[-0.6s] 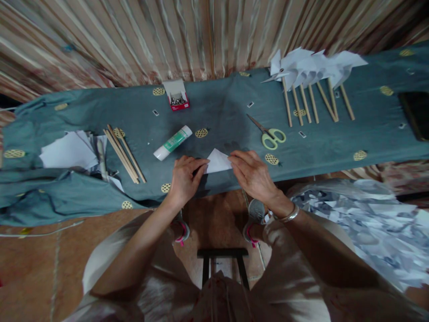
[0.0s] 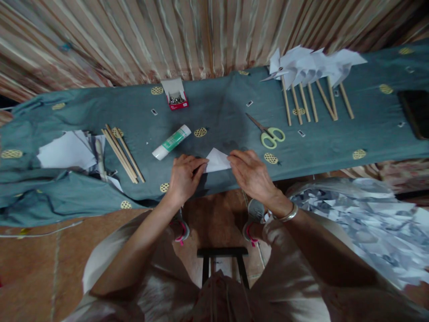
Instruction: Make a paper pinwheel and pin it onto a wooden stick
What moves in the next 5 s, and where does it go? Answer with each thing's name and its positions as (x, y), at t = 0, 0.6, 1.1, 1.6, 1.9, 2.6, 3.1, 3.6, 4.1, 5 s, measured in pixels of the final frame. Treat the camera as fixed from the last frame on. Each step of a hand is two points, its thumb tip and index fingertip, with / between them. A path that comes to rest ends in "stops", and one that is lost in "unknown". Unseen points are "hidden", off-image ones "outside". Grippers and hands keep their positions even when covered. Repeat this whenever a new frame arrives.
left hand: (205, 164)/(209, 162) (206, 163)/(209, 163) (206, 163)/(209, 163) (210, 165)/(211, 157) (213, 165)/(212, 156) (213, 167)/(210, 157) (208, 172)/(206, 163) (207, 180)/(215, 161) (213, 183)/(219, 165) (213, 187)/(218, 168)
right hand: (232, 164)/(223, 160) (218, 171)/(215, 158) (215, 171)/(213, 156) (214, 170)/(212, 155) (214, 170)/(213, 155) (213, 169)/(213, 156) (213, 170)/(213, 156) (214, 169)/(212, 156) (216, 172)/(213, 155) (213, 180)/(214, 156)

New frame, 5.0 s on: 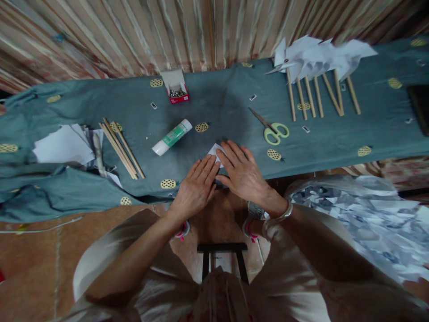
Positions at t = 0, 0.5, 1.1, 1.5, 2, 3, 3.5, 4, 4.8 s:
white paper square: (216, 153) (217, 153) (219, 157) (219, 157) (219, 157) (216, 142) (203, 149) (208, 138) (194, 124)
green-handled scissors: (269, 128) (269, 128) (269, 128) (269, 128) (269, 128) (269, 128) (269, 128) (270, 128) (243, 130)
left hand: (214, 184)/(220, 164) (215, 185)/(220, 164) (205, 189)/(209, 168) (200, 190)/(201, 168) (199, 190)/(200, 167) (181, 155)/(186, 148) (196, 152)/(197, 146) (197, 136)/(198, 136) (181, 127)/(184, 124)
right hand: (215, 177)/(215, 152) (215, 186)/(220, 155) (224, 184)/(233, 152) (229, 182)/(243, 150) (241, 167)/(242, 146) (239, 157)/(235, 157) (230, 156)/(222, 157) (271, 135)/(265, 126) (245, 136)/(245, 132)

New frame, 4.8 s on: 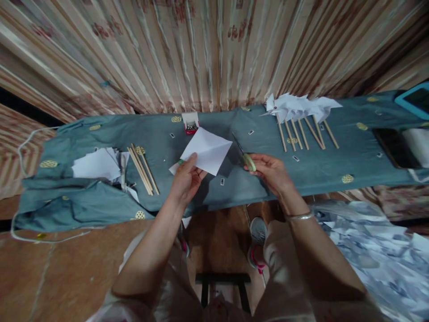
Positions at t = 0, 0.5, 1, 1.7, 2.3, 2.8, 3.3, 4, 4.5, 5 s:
white paper square: (206, 151) (200, 143) (201, 145) (201, 145) (200, 145) (200, 145) (200, 145) (203, 147) (205, 149) (206, 150)
green-handled scissors: (245, 157) (226, 179) (224, 181) stops
left hand: (196, 154)/(199, 151) (188, 149)/(196, 147) (189, 150)/(195, 151) (190, 149)/(196, 148) (189, 151)/(196, 152) (189, 151)/(195, 151) (189, 151)/(195, 151) (193, 153)/(197, 153) (195, 153)/(199, 154) (196, 156)/(200, 155)
right hand: (247, 163)/(247, 159) (227, 187)/(217, 185) (221, 193)/(214, 187) (220, 193)/(214, 187) (219, 193)/(214, 187) (217, 194)/(214, 187) (216, 193)/(214, 187) (216, 192)/(216, 188) stops

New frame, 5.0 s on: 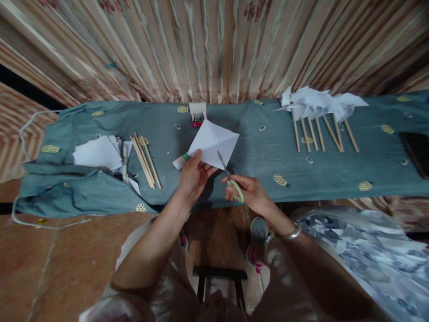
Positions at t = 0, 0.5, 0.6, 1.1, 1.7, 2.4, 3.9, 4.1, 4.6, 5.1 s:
white paper square: (213, 144) (215, 146) (215, 146) (215, 146) (214, 146) (215, 145) (233, 156) (232, 155) (216, 146) (206, 140)
green-handled scissors: (229, 179) (230, 179) (230, 178) (230, 179) (230, 178) (230, 179) (256, 159) (254, 159) (249, 166) (233, 184)
left hand: (201, 150)/(207, 149) (204, 150)/(208, 150) (205, 149)/(208, 151) (204, 151)/(208, 151) (204, 150)/(208, 150) (201, 150)/(206, 149) (246, 171)/(240, 170) (242, 170)/(235, 169) (226, 156)/(219, 153) (216, 149)/(209, 145)
right hand: (223, 188)/(219, 185) (223, 188)/(221, 185) (223, 187)/(222, 185) (223, 187)/(221, 185) (221, 187)/(221, 185) (222, 189)/(221, 185) (238, 169)/(247, 160) (236, 170)/(244, 163) (239, 171)/(236, 171) (226, 198)/(226, 194)

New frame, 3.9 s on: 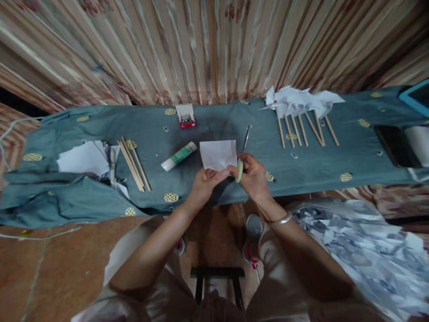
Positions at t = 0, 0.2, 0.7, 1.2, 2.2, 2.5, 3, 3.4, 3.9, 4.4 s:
white paper square: (219, 156) (218, 155) (202, 147) (192, 141) (196, 143) (196, 143) (196, 143) (196, 144) (197, 143) (201, 145)
green-handled scissors: (242, 157) (239, 158) (234, 165) (219, 183) (219, 183) (220, 183) (219, 182) (219, 182) (221, 182) (222, 180)
left hand: (230, 169)/(226, 168) (228, 169)/(222, 168) (211, 156)/(206, 153) (201, 150)/(195, 146) (205, 151)/(199, 148) (205, 151)/(198, 145) (205, 152)/(199, 150) (205, 151)/(199, 150) (204, 156)/(199, 154) (208, 157)/(203, 155)
right hand: (225, 168)/(234, 159) (222, 169)/(231, 162) (223, 170)/(223, 170) (212, 197)/(214, 193) (211, 199)/(214, 193) (211, 198)/(214, 193) (210, 198)/(214, 193) (210, 198)/(214, 192) (211, 196)/(215, 191) (212, 195)/(215, 190)

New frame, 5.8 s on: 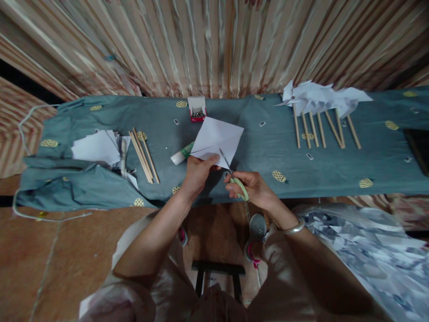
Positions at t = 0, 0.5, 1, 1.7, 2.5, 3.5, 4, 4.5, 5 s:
white paper square: (217, 142) (218, 142) (218, 143) (218, 140) (202, 133) (233, 152) (228, 150) (213, 138) (213, 139)
green-handled scissors: (233, 176) (233, 176) (232, 176) (232, 176) (239, 175) (263, 153) (255, 157) (238, 176) (237, 178)
left hand: (223, 155)/(219, 153) (224, 156)/(220, 153) (224, 156)/(220, 153) (222, 155)/(218, 153) (210, 142)/(206, 144) (227, 155)/(227, 156) (222, 149)/(224, 149) (206, 136)/(210, 140) (207, 137)/(211, 141)
right hand: (222, 190)/(226, 187) (222, 188)/(226, 188) (221, 187)/(226, 187) (221, 189)/(226, 185) (230, 187)/(232, 184) (246, 162)/(250, 158) (241, 161)/(244, 164) (235, 185)/(231, 187) (231, 191)/(232, 190)

